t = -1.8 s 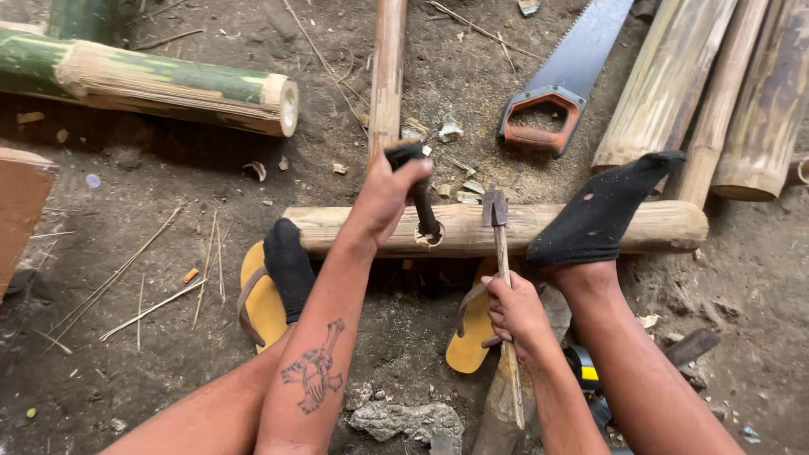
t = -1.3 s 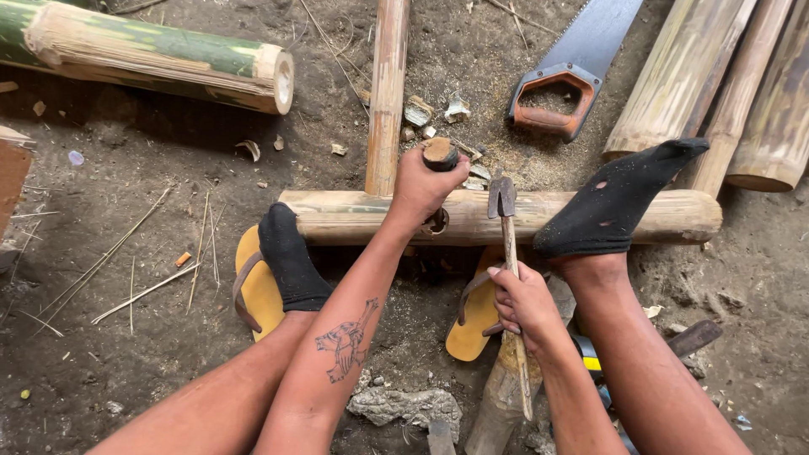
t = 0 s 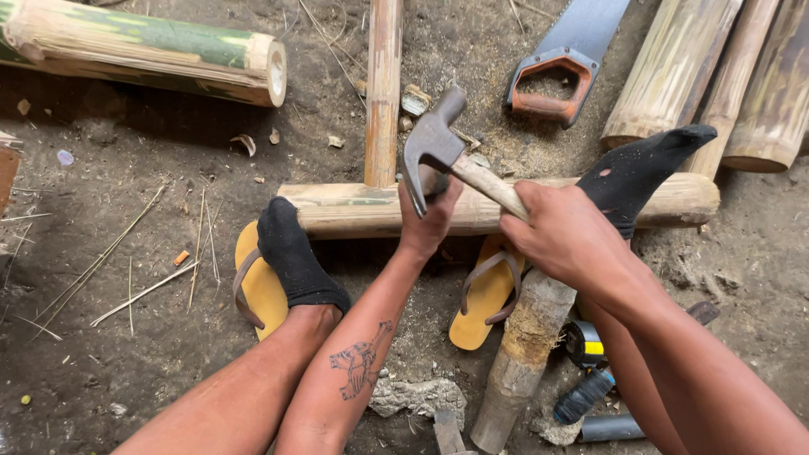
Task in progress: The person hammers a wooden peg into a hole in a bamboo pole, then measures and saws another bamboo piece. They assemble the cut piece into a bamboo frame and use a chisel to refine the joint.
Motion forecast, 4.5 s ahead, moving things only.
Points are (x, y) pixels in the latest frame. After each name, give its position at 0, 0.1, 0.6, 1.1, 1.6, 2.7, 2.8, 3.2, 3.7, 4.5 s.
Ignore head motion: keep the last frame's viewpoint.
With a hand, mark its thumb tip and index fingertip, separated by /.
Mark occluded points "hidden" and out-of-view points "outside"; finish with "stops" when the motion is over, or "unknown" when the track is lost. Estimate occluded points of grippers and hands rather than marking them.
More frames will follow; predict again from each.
claw hammer with wooden handle: (483, 181) (492, 150) (501, 150) (493, 202) (532, 217) (491, 189) (490, 184) (489, 178) (514, 206) (531, 232)
chisel with black-wrapped handle: (432, 187) (437, 176) (435, 181) (437, 198) (433, 166) (443, 180) (444, 181) (438, 180) (430, 178) (454, 159)
left hand: (462, 175)/(456, 170) (462, 176)/(454, 171) (461, 181)/(453, 174) (476, 192)/(456, 167) (460, 157)/(452, 156) (474, 173)/(468, 163) (477, 172)/(469, 157) (469, 182)/(464, 154) (466, 175)/(453, 157) (484, 158)/(473, 152)
right hand: (506, 212)/(529, 214) (526, 211)/(531, 221) (526, 217)/(533, 219) (520, 250)/(533, 242) (529, 258)/(539, 271) (509, 220)/(526, 217) (513, 212)/(532, 211) (505, 217)/(525, 217) (519, 231)/(530, 232) (522, 262)/(525, 270)

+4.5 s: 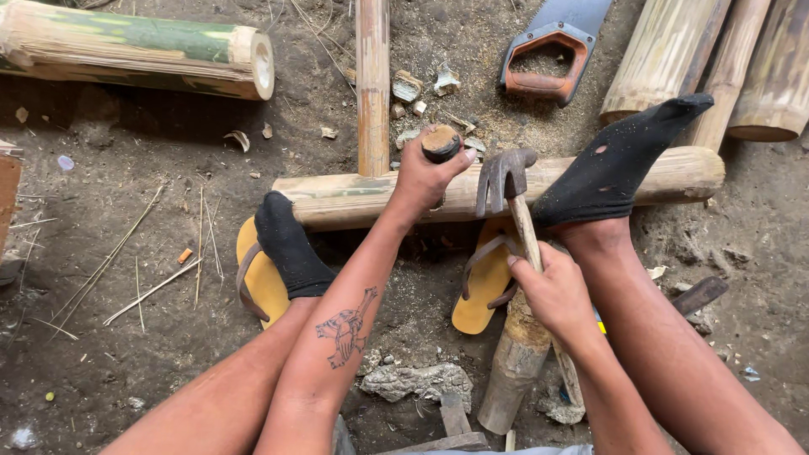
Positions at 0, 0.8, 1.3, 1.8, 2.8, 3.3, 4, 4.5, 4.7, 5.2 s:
claw hammer with wooden handle: (522, 225) (516, 158) (552, 148) (561, 154) (533, 207) (542, 162) (490, 215) (501, 214) (494, 208) (474, 180)
chisel with black-wrapped handle: (440, 154) (442, 160) (448, 164) (451, 166) (458, 158) (457, 159) (415, 181) (389, 164) stops
left hand: (470, 152)/(459, 146) (477, 167)/(471, 147) (480, 175)/(474, 152) (471, 185)/(473, 161) (480, 179)/(476, 163) (481, 183)/(476, 169) (447, 171)/(437, 152) (411, 145)/(397, 139) (408, 151)/(399, 151) (411, 156)/(402, 150)
right hand: (514, 257)/(518, 264) (523, 205)/(529, 214) (545, 204)/(549, 216) (533, 203)/(538, 218) (522, 242)/(527, 253) (524, 210)/(529, 226) (495, 242)/(502, 243) (494, 250)/(496, 255) (492, 246)/(497, 251) (481, 225)/(491, 223)

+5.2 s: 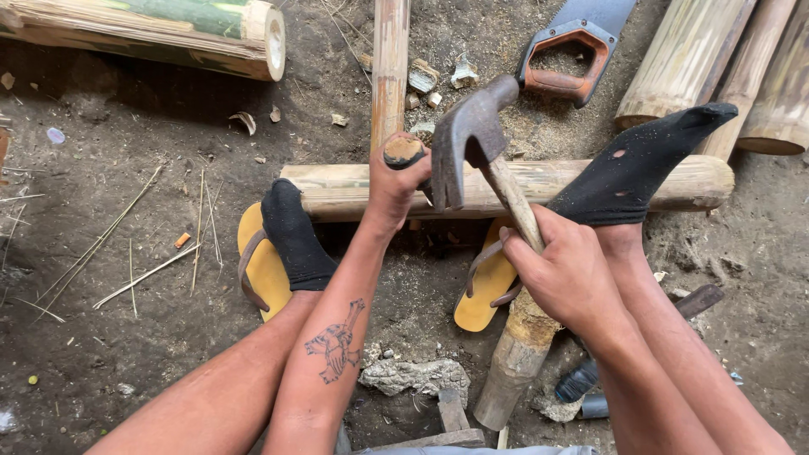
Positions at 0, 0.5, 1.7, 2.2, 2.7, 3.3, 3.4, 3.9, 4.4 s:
claw hammer with wooden handle: (503, 187) (487, 173) (521, 177) (526, 146) (502, 149) (481, 187) (498, 210) (537, 255) (604, 253)
chisel with black-wrapped handle: (408, 162) (423, 165) (417, 159) (415, 161) (414, 164) (432, 194) (434, 198) (426, 145) (454, 168)
left hand: (435, 158)/(425, 151) (457, 165)/(446, 147) (444, 154)/(438, 151) (442, 158)/(434, 155) (453, 164)/(442, 155) (475, 193)/(455, 169) (463, 178)/(447, 168) (456, 145)/(435, 119) (468, 192)/(473, 170)
right hand: (509, 233)/(518, 232) (510, 217)/(522, 223) (521, 233)/(527, 234) (532, 211)/(535, 208) (516, 210)/(533, 212) (498, 231)/(510, 235) (507, 247)/(514, 250) (518, 286)/(520, 294) (556, 284)/(555, 291)

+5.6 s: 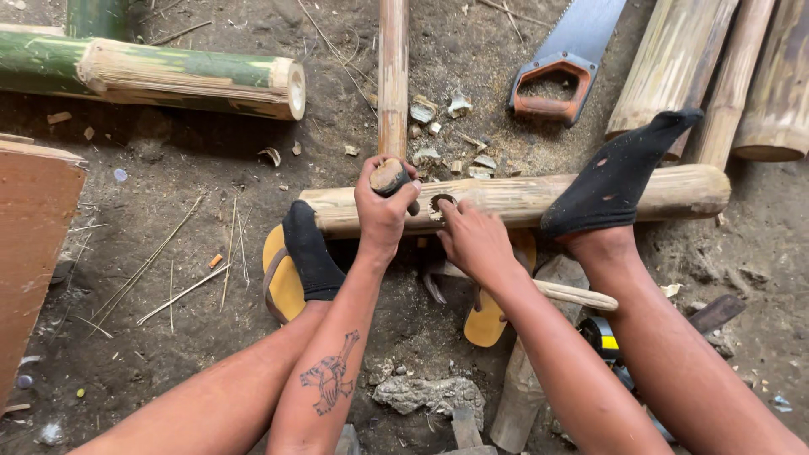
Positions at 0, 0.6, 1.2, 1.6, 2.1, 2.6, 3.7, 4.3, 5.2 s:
chisel with black-wrapped handle: (394, 185) (388, 182) (439, 182) (397, 165) (405, 169) (404, 166) (403, 164) (407, 164) (400, 165)
left hand: (417, 182)/(400, 162) (398, 176)/(383, 157) (442, 187)/(436, 155) (413, 163)/(413, 141) (409, 170)/(415, 148) (408, 171)/(408, 144) (410, 169)/(408, 142) (410, 166)/(408, 141) (410, 173)/(411, 142)
right hand: (445, 234)/(449, 211) (443, 239)/(451, 221) (444, 230)/(443, 219) (442, 232)/(446, 226) (436, 223)/(446, 231) (420, 254)/(428, 225) (454, 226)/(432, 212) (459, 216)/(459, 170) (451, 225)/(454, 219)

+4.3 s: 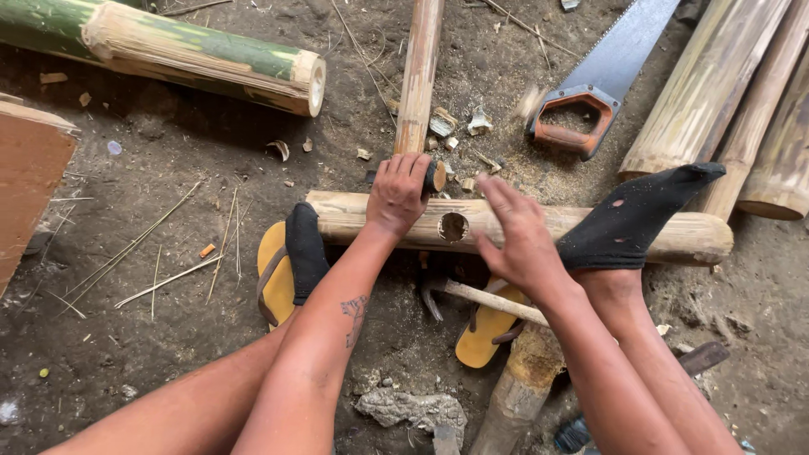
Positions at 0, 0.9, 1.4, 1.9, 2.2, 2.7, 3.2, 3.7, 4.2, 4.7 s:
claw hammer with wooden handle: (490, 301) (490, 301) (490, 301) (490, 301) (490, 301) (490, 301) (490, 301) (490, 301) (541, 291) (567, 328)
chisel with black-wrapped handle: (417, 176) (414, 177) (498, 125) (552, 108) (556, 120) stops
long thin bamboo pole: (761, 101) (761, 101) (761, 101) (761, 101) (776, 47) outside outside (665, 2) (606, 33) (665, 13)
left hand: (422, 180)/(424, 154) (422, 187)/(428, 156) (510, 115)/(502, 118) (597, 132)/(590, 109) (756, 134)/(770, 108) (772, 145)/(765, 124) outside (790, 115)/(788, 51) (640, 195)/(646, 150) (653, 192)/(646, 149)
right hand: (471, 236)/(476, 191) (458, 242)/(461, 236) (515, 169)/(517, 156) (694, 112)/(691, 108) (698, 177)/(726, 179) outside (517, 316)/(547, 279) (506, 220)/(527, 183) (609, 230)/(641, 197) unknown

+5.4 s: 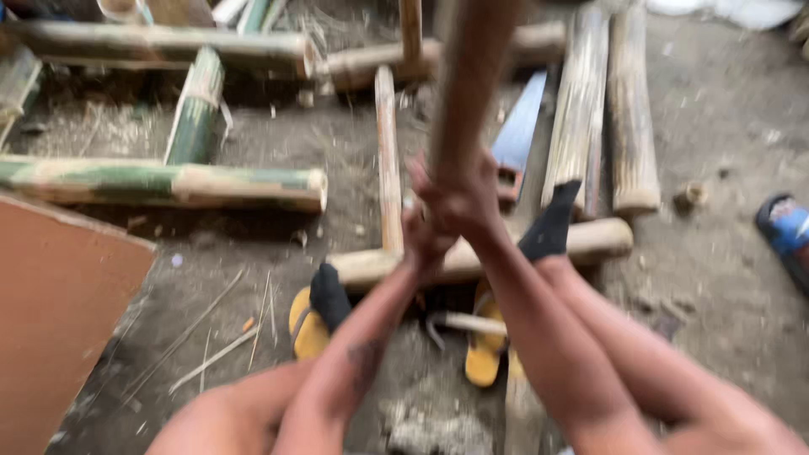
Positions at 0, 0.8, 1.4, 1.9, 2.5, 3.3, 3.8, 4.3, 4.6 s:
thick bamboo pole with hole and crossbar: (465, 257) (474, 267) (472, 266) (472, 285) (515, 292) (586, 255) (584, 251) (586, 271) (583, 270)
long thin bamboo pole: (461, 120) (497, 143) (513, 108) (547, 146) (523, 169) (746, 155) (662, 160) stops
thick bamboo pole with upright rod: (417, 58) (417, 58) (417, 58) (417, 58) (417, 58) (417, 58) (417, 58) (393, 100) (393, 98)
left hand: (464, 225)/(442, 189) (417, 268)/(421, 244) (402, 280)/(397, 261) (405, 237)/(384, 238) (433, 216)/(421, 219) (486, 220)/(477, 230) (421, 183)/(414, 184) (371, 145)/(345, 121) (371, 140)/(350, 129)
right hand: (425, 197)/(431, 180) (439, 204)/(446, 206) (435, 203)/(440, 202) (459, 206)/(469, 190) (519, 204)/(544, 185) outside (552, 248)/(611, 249) (537, 251)/(577, 253) (546, 238)/(575, 242)

